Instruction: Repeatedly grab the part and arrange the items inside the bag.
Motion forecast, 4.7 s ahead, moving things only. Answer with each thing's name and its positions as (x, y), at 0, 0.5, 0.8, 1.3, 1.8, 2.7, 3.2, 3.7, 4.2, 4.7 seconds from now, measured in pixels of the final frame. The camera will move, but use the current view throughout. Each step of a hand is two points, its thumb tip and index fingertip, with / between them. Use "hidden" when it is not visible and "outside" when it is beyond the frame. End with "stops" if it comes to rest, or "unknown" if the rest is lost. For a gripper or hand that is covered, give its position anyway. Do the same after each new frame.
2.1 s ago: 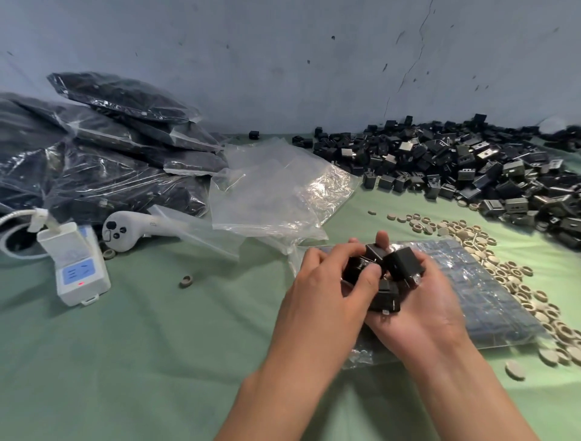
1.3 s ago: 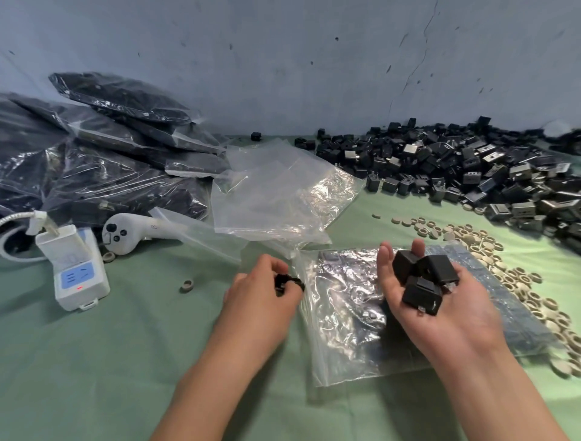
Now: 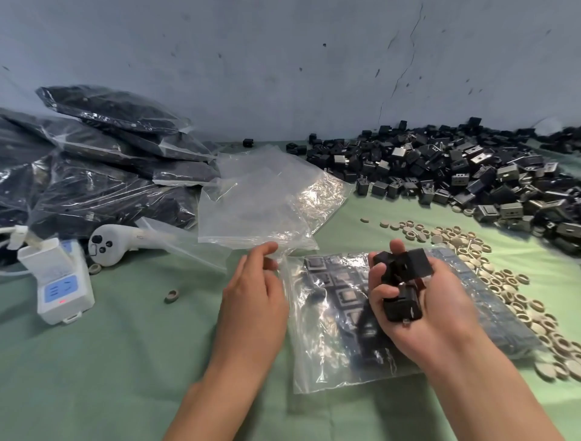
clear zip bag of black chargers: (404, 316) (404, 316) (404, 316) (404, 316) (404, 321) (401, 338) (401, 338) (401, 338) (397, 332) (398, 326)
black charger plug: (386, 264) (336, 289) (258, 293) (280, 316) (303, 322) hidden hidden hidden hidden hidden
black charger plug: (413, 265) (383, 277) (364, 285) (404, 283) (402, 281) (385, 268) (319, 283) (267, 315) (310, 329) (325, 325)
black charger plug: (402, 305) (361, 336) (386, 332) (411, 324) (410, 322) (400, 317) (408, 317) (417, 316) (419, 282) (405, 269)
left hand: (266, 269)/(281, 243) (343, 296)/(341, 284) (262, 286)/(266, 285) (288, 317)/(283, 297) (305, 329)/(296, 300) (273, 288)/(289, 273) (307, 280)/(307, 270) (272, 309)/(267, 305) (317, 340)/(308, 320) (340, 337)/(299, 341)
right hand: (406, 254)/(388, 243) (351, 258)/(324, 273) (369, 262)/(360, 274) (398, 262)/(391, 261) (396, 262)/(390, 259) (380, 262)/(376, 247) (310, 303)/(309, 266) (412, 239)/(389, 222) (435, 266)/(432, 247) (395, 264)/(389, 255)

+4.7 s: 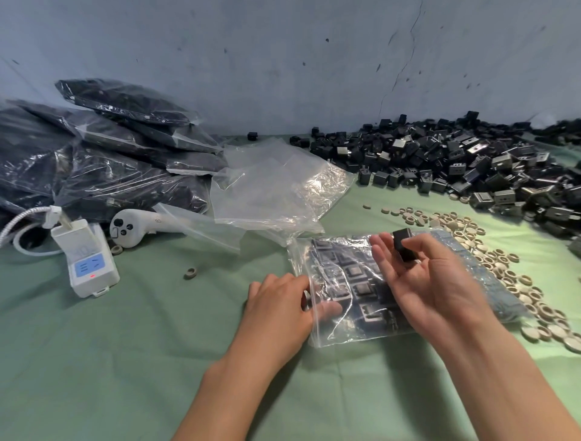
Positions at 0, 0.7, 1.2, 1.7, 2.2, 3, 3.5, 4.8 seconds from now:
black charger plug: (405, 245) (329, 259) (286, 265) (292, 302) (305, 311) (332, 317) (339, 318) (339, 318)
left hand: (348, 302)/(310, 308) (326, 251)/(331, 243) (291, 272)/(294, 254) (303, 304)/(297, 293) (305, 313)/(311, 297) (327, 327)/(317, 322) (306, 280)/(300, 259) (278, 263)/(292, 264)
right hand: (396, 238)/(390, 231) (324, 281)/(311, 229) (336, 272)/(320, 239) (334, 306)/(323, 273) (341, 308)/(321, 276) (383, 269)/(352, 256) (397, 269)/(360, 250) (401, 253)/(379, 247)

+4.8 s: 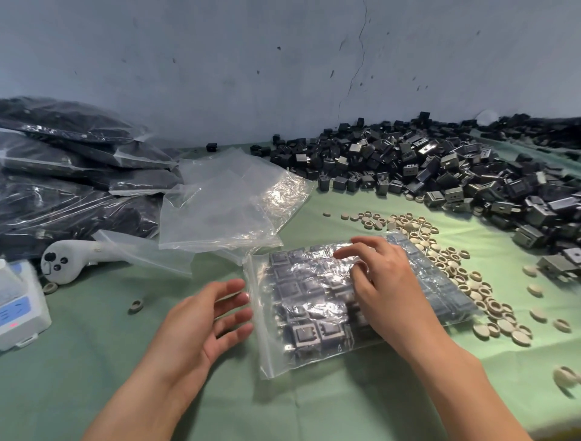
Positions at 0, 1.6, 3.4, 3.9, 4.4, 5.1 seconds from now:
clear zip bag of black chargers: (356, 298) (369, 292) (369, 292) (369, 292) (369, 292) (363, 307)
black charger plug: hidden hidden (216, 271) (190, 315) (230, 310) (243, 292)
black charger plug: hidden hidden (295, 272) (322, 259) (328, 243) (333, 222)
black charger plug: hidden hidden (318, 299) (342, 285) (348, 265) (353, 240)
pair of black charger plugs: hidden hidden (333, 298) (356, 283) (361, 264) (366, 236)
left hand: (229, 285)/(245, 285) (397, 186)/(371, 174) (240, 267)/(220, 246) (196, 322)/(192, 305) (235, 308)/(233, 283) (260, 280)/(260, 282)
right hand: (354, 263)/(333, 258) (431, 217)/(419, 213) (332, 267)/(324, 248) (354, 247)/(343, 235) (356, 232)/(348, 218) (358, 208)/(348, 201)

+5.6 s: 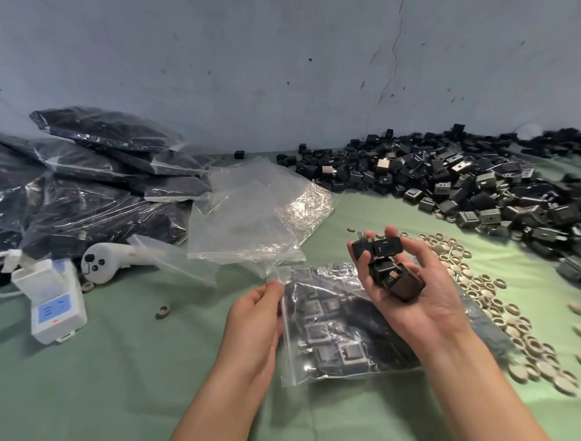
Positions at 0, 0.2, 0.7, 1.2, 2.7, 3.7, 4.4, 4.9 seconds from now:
black charger plug: (362, 249) (363, 249) (363, 255) (360, 251) (359, 253) (248, 279) (301, 293) (300, 291)
black charger plug: (382, 270) (384, 271) (385, 275) (381, 272) (383, 272) (331, 334) stops
pair of black charger plugs: (397, 268) (399, 269) (399, 273) (394, 269) (393, 268) (387, 260) (380, 279) (371, 285)
left hand: (285, 282)/(298, 288) (295, 287)/(307, 286) (301, 282)/(304, 282) (297, 271)/(305, 278) (268, 257)/(271, 255) (254, 275)/(256, 261) (306, 286)/(316, 273) (300, 282)/(297, 263)
right hand: (391, 235)/(380, 227) (391, 236)/(381, 229) (392, 240)/(382, 232) (386, 237)/(378, 229) (382, 234)/(371, 227) (381, 227)/(373, 237) (352, 277)/(358, 259) (351, 281)/(341, 257)

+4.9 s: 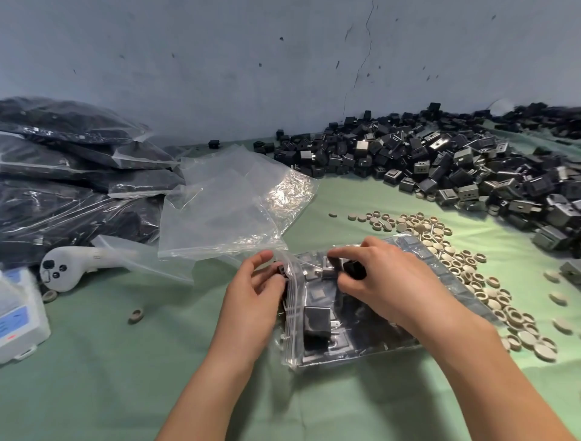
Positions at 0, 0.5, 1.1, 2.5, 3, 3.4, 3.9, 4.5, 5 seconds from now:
black charger plug: (317, 323) (317, 323) (317, 323) (317, 323) (317, 321) (214, 271) (247, 273) (281, 275) (284, 273)
pair of black charger plugs: (355, 269) (350, 266) (352, 269) (346, 263) (351, 257) (356, 254) (368, 246) (373, 245) (375, 245)
left hand: (282, 272)/(278, 253) (272, 263)/(274, 267) (289, 262)/(285, 262) (284, 269)/(290, 258) (331, 336)/(320, 288) (212, 259)/(219, 277) (261, 279)/(275, 284) (271, 267)/(279, 272) (269, 268)/(279, 265)
right hand: (334, 267)/(323, 243) (327, 266)/(317, 249) (336, 269)/(326, 248) (328, 262)/(332, 245) (331, 254)/(334, 241) (335, 248)/(338, 239) (349, 239)/(350, 231) (354, 238)/(354, 230) (355, 239)/(357, 229)

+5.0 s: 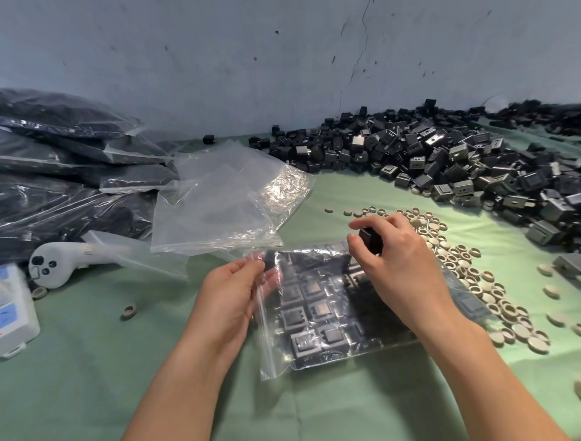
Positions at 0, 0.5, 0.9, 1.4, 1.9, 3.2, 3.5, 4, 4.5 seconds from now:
pair of black charger plugs: (370, 239) (372, 240) (371, 240) (369, 241) (369, 241) (368, 251) (377, 254) (371, 270) (386, 261)
left hand: (264, 264)/(274, 260) (246, 288)/(267, 264) (275, 260)/(275, 256) (265, 267)/(274, 277) (243, 244)/(252, 248) (278, 268)/(282, 242) (279, 260)/(279, 244) (284, 261)/(285, 243) (293, 250)/(299, 237)
right hand: (351, 233)/(352, 223) (352, 234)/(353, 225) (351, 233)/(352, 224) (350, 234)/(350, 226) (348, 234)/(350, 226) (344, 246)/(342, 234) (349, 254)/(349, 262) (347, 270)/(342, 272) (368, 257)/(368, 266)

